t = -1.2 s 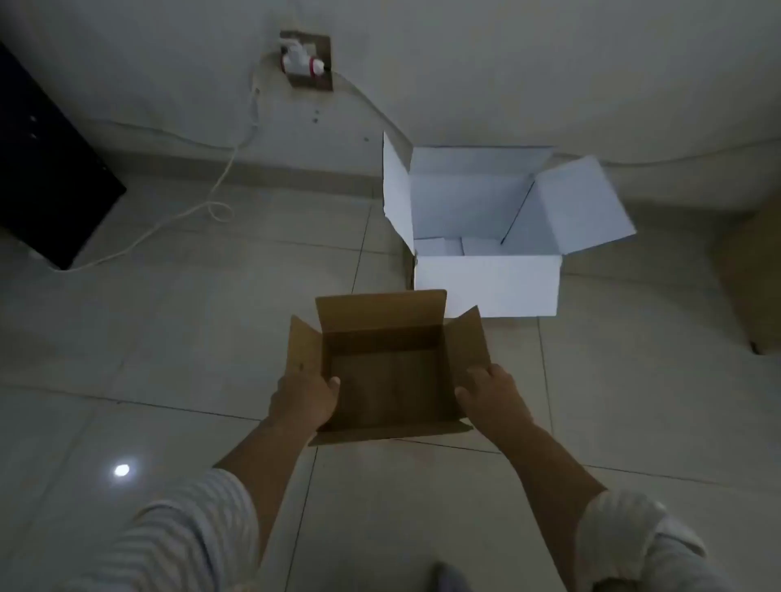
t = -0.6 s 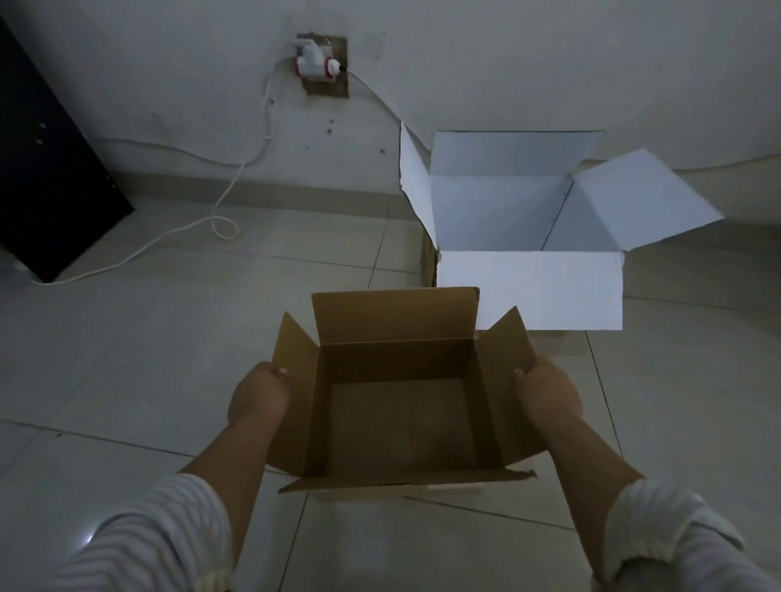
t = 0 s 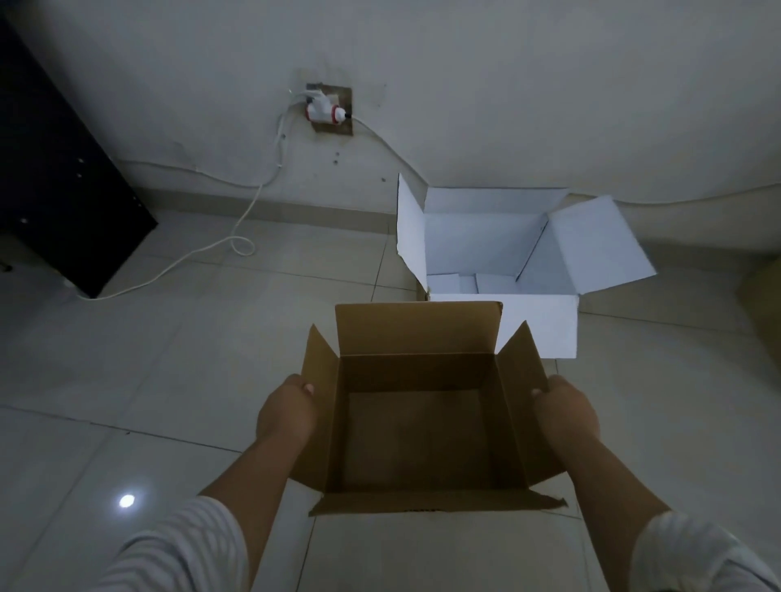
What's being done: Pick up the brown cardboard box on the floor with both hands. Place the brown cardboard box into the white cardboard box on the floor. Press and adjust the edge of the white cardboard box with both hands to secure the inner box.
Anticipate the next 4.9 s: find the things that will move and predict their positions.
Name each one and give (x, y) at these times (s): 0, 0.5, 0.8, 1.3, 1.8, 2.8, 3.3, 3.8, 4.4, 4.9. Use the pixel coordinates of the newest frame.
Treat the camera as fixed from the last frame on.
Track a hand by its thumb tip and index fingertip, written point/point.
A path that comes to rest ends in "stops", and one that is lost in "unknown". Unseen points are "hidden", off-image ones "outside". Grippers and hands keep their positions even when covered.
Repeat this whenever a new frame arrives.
brown cardboard box: (419, 413) (541, 284) (599, 203) (550, 161) (525, 181) (500, 257) (502, 254) (502, 254) (528, 249) (526, 245)
white cardboard box: (498, 266) (498, 266) (498, 266) (498, 266) (498, 266) (498, 266) (483, 282) (481, 278) (503, 271) (509, 268)
left hand: (301, 381)/(300, 387) (368, 240)/(363, 255) (432, 174)/(422, 190) (449, 150)/(443, 165) (447, 179)/(445, 190) (441, 258)/(440, 259) (492, 273)/(475, 270) (504, 294)/(487, 304) (525, 286)/(510, 284) (526, 282)/(512, 283)
right hand: (541, 388)/(543, 392) (723, 273)/(719, 282) (759, 189)/(757, 197) (641, 155)/(641, 164) (594, 181)/(595, 190) (552, 262)/(551, 259) (521, 280)/(521, 277) (511, 297)/(515, 304) (546, 282)/(546, 297) (542, 276)/(547, 291)

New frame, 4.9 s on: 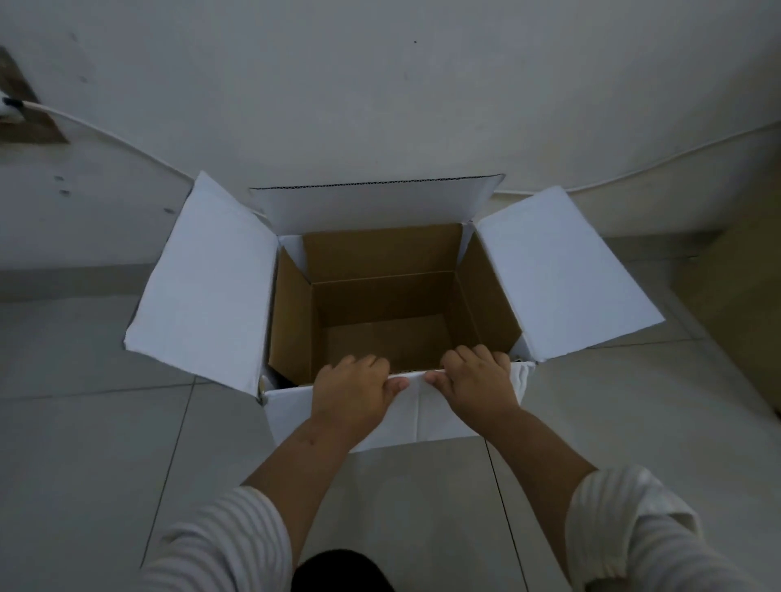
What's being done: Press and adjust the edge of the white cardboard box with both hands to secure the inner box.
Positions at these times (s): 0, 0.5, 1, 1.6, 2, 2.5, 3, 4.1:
brown cardboard box: (390, 305) (408, 308) (508, 307) (596, 295) (644, 281) (662, 276) (695, 250) (710, 232)
white cardboard box: (393, 320) (391, 317) (473, 310) (544, 298) (583, 289) (596, 287) (629, 263) (643, 252)
left hand: (405, 374)/(384, 373) (415, 371)/(389, 372) (519, 370)/(486, 371) (611, 352)/(574, 351) (657, 338)/(617, 338) (644, 337)/(600, 335) (683, 306)/(638, 306) (693, 282)/(656, 283)
right hand: (428, 364)/(446, 374) (441, 369)/(457, 373) (541, 366)/(547, 364) (634, 350)/(633, 353) (678, 336)/(677, 343) (702, 324)/(696, 331) (733, 294)/(731, 304) (754, 268)/(752, 282)

